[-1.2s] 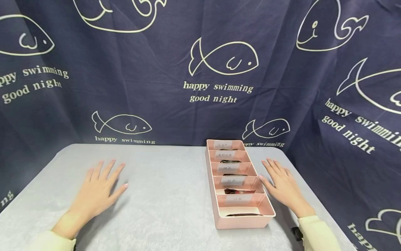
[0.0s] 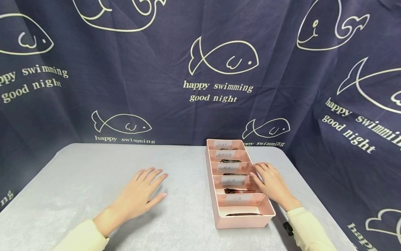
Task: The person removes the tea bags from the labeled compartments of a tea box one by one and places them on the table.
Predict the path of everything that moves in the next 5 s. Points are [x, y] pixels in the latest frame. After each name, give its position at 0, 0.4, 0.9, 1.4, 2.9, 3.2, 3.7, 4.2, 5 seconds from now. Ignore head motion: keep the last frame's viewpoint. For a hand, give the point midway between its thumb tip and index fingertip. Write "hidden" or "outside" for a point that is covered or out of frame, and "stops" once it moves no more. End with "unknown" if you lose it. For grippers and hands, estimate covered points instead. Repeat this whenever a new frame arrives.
white and black tea bag: [244, 215] [244, 215] [244, 215] [244, 215] [244, 214] [245, 214] [244, 212] [238, 205] [218, 168]
left hand: [169, 184] [180, 186] [197, 189] [216, 193] [239, 220] [239, 219] [239, 213] [236, 198] [215, 160]

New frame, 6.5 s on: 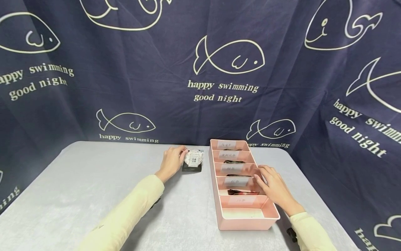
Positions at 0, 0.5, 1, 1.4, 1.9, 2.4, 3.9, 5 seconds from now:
left hand: [191, 152] [189, 153] [189, 153] [189, 153] [195, 156] [213, 165] [237, 190] [236, 185]

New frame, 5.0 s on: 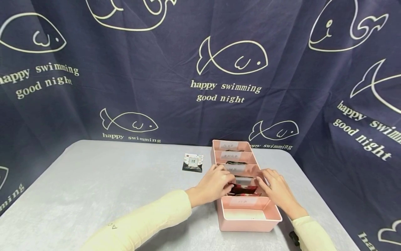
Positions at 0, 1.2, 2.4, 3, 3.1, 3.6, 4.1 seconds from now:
red and black tea bag: [242, 190] [227, 162] [176, 159] [172, 161] [171, 161] [172, 158] [172, 158]
left hand: [238, 186] [218, 157] [170, 154] [164, 156] [164, 155] [166, 152] [168, 151]

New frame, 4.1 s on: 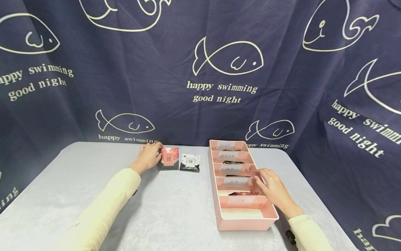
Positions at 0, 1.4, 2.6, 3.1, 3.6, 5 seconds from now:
left hand: [165, 151] [191, 165] [235, 188] [239, 192] [239, 193] [233, 191]

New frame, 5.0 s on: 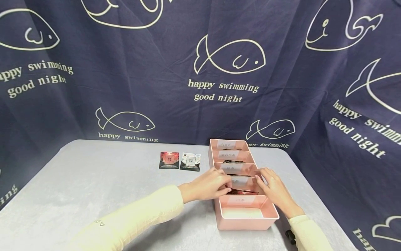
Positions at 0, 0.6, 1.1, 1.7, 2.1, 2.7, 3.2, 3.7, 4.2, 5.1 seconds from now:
red and black tea bag: [242, 192] [240, 190] [239, 185] [234, 173] [207, 163] [171, 154] [152, 153] [146, 157] [147, 156] [150, 159]
left hand: [234, 191] [234, 185] [234, 178] [228, 164] [203, 154] [168, 145] [147, 142] [141, 146] stops

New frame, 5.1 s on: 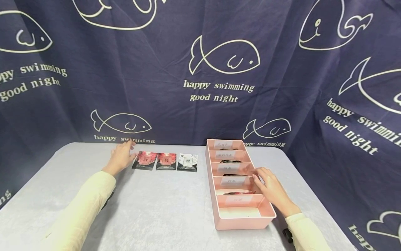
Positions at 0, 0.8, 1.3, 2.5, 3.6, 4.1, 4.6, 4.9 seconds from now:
red and black tea bag: [238, 193] [238, 193] [238, 193] [238, 193] [242, 192] [241, 191] [240, 189] [238, 185]
left hand: [138, 150] [152, 152] [178, 162] [229, 187] [235, 195] [235, 193] [233, 187] [231, 180]

